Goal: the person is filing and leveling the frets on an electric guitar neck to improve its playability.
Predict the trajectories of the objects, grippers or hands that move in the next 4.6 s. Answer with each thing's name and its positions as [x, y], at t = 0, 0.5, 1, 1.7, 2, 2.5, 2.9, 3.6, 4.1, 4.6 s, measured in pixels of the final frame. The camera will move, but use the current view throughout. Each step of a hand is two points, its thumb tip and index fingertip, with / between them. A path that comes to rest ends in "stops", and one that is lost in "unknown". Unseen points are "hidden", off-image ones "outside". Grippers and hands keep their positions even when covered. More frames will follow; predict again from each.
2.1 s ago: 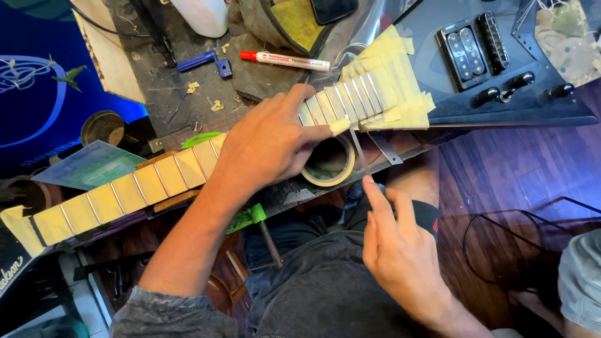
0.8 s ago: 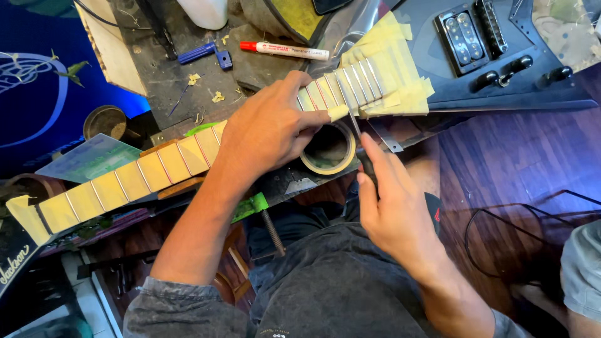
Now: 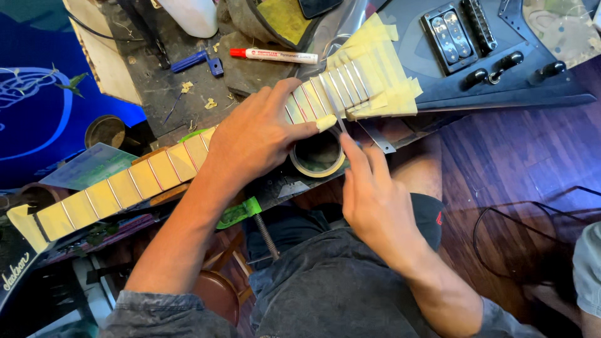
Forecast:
fret file with black and blue handle: [344, 133] [346, 135] [356, 162] [353, 154] [358, 169] [388, 150] [368, 159] [343, 128] [342, 119] [338, 121]
left hand: [293, 134]/[315, 128] [291, 135]/[320, 113] [291, 131]/[318, 112] [296, 130]/[312, 112] [299, 132]/[313, 114] [298, 130]/[306, 100] [303, 138]/[315, 128] [300, 134]/[312, 122] [304, 130]/[312, 117] [303, 130]/[308, 113]
right hand: [348, 174]/[345, 136] [354, 173]/[349, 137] [363, 200]/[364, 165] [358, 191]/[353, 157] [364, 209]/[363, 175] [391, 184]/[400, 144] [387, 188]/[377, 155] [362, 151]/[346, 121] [359, 138]/[344, 111] [351, 145]/[337, 114]

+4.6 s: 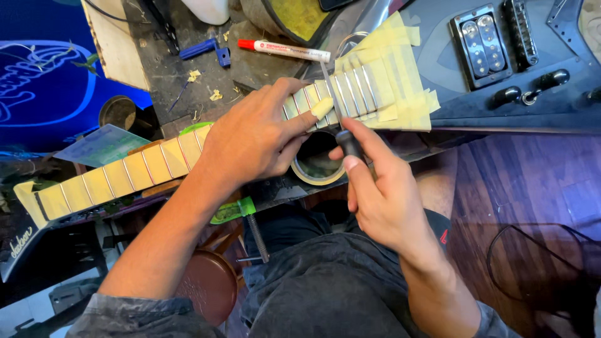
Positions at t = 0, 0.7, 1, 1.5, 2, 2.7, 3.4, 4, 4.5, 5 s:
fret file with black and blue handle: [342, 130] [360, 137] [350, 139] [343, 134] [344, 129] [350, 153] [389, 234] [370, 256] [354, 252] [364, 236]
left hand: [304, 135]/[310, 118] [298, 138]/[316, 128] [298, 137]/[315, 127] [299, 138]/[314, 128] [305, 137]/[317, 127] [297, 139]/[320, 123] [308, 141]/[323, 127] [311, 142]/[307, 131] [308, 142]/[307, 123] [322, 148]/[323, 90]
right hand: [352, 158]/[342, 121] [366, 175]/[363, 127] [359, 175]/[358, 129] [354, 163]/[346, 127] [356, 158]/[347, 121] [359, 181]/[353, 145] [399, 266]/[393, 226] [381, 287]/[374, 247] [369, 281]/[360, 245] [378, 263]/[368, 228]

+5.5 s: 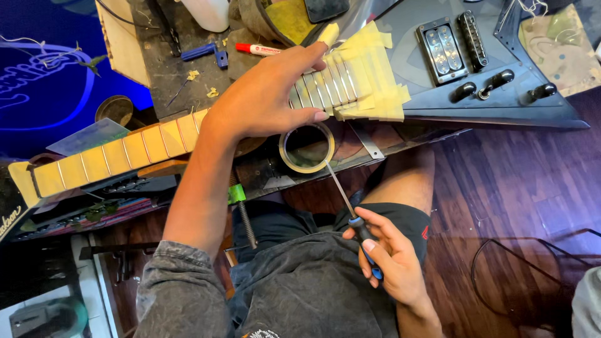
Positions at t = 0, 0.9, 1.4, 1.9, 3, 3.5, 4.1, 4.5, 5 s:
fret file with black and blue handle: [353, 216] [365, 182] [338, 155] [333, 161] [319, 113] [325, 133] [334, 169] [338, 141] [330, 159]
left hand: [322, 119]/[325, 62] [283, 137]/[284, 113] [285, 136]/[292, 118] [285, 133]/[299, 116] [287, 127]/[295, 115] [287, 129]/[297, 113] [284, 134]/[295, 120] [282, 134]/[293, 121] [282, 136]/[298, 118]
right hand: [366, 240]/[357, 210] [371, 226]/[379, 179] [346, 191]/[349, 150] [338, 194]/[340, 157] [326, 145]/[326, 108] [330, 169]/[334, 129] [340, 204]/[341, 167] [347, 175]/[349, 138] [335, 192]/[338, 158]

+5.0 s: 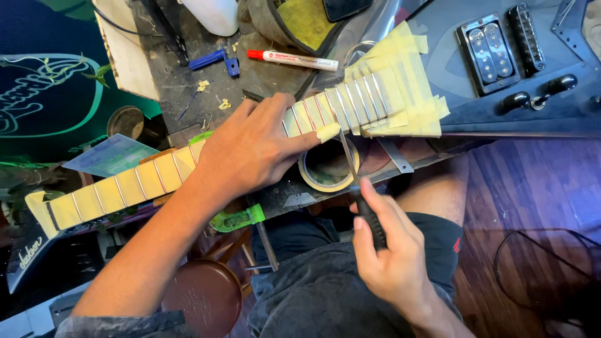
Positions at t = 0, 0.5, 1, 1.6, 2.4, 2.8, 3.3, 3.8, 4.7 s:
fret file with black and blue handle: [356, 182] [346, 150] [341, 136] [352, 155] [346, 139] [342, 135] [346, 144] [360, 193] [359, 174]
right hand: [362, 219]/[364, 182] [353, 188]/[352, 149] [348, 172]/[347, 130] [361, 194]/[363, 150] [359, 174]/[356, 138] [353, 170]/[352, 129] [356, 179]/[356, 139] [366, 228]/[371, 190] [368, 211]/[369, 169]

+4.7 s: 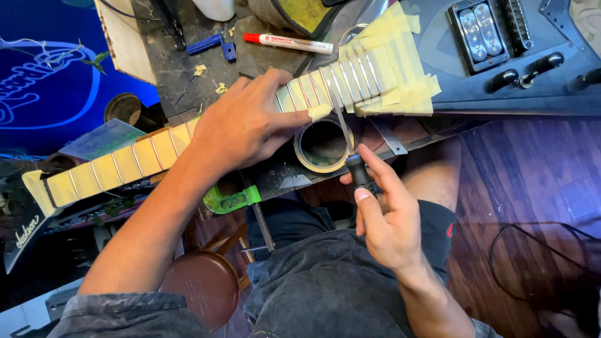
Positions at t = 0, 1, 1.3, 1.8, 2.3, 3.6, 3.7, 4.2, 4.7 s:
fret file with black and blue handle: [352, 153] [334, 117] [343, 145] [333, 115] [331, 108] [340, 126] [335, 112] [339, 128] [347, 143]
left hand: [296, 132]/[308, 120] [296, 130]/[314, 114] [294, 134]/[312, 119] [296, 134]/[315, 115] [295, 133]/[315, 114] [299, 132]/[307, 115] [302, 127]/[307, 112] [300, 127]/[307, 110] [300, 131]/[313, 107]
right hand: [361, 189]/[362, 148] [341, 152]/[340, 110] [347, 181]/[349, 144] [341, 150]/[340, 111] [339, 148]/[338, 104] [350, 159]/[351, 118] [346, 146]/[346, 105] [345, 167]/[347, 122] [356, 179]/[357, 138]

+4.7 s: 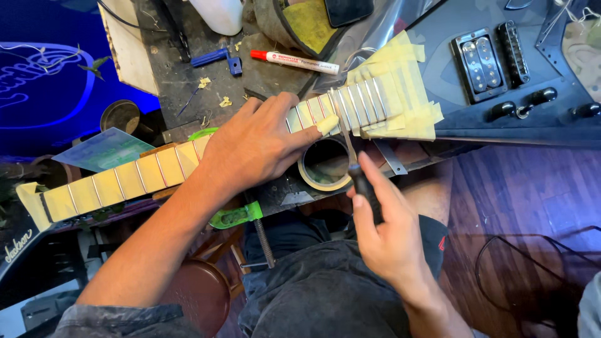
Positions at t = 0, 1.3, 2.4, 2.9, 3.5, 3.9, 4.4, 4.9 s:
fret file with black and blue handle: [353, 161] [342, 133] [355, 155] [353, 166] [364, 170] [366, 238] [351, 257] [383, 268]
left hand: [306, 147]/[320, 124] [307, 150]/[317, 132] [300, 153]/[318, 139] [305, 147]/[311, 133] [302, 143]/[308, 122] [292, 151]/[275, 150] [363, 257]/[397, 248] [382, 282]/[409, 267]
right hand: [361, 198]/[363, 157] [347, 168]/[349, 126] [367, 190]/[375, 144] [365, 204]/[366, 161] [365, 204]/[377, 165] [360, 261]/[378, 234] [357, 270]/[362, 245] [383, 295]/[374, 287]

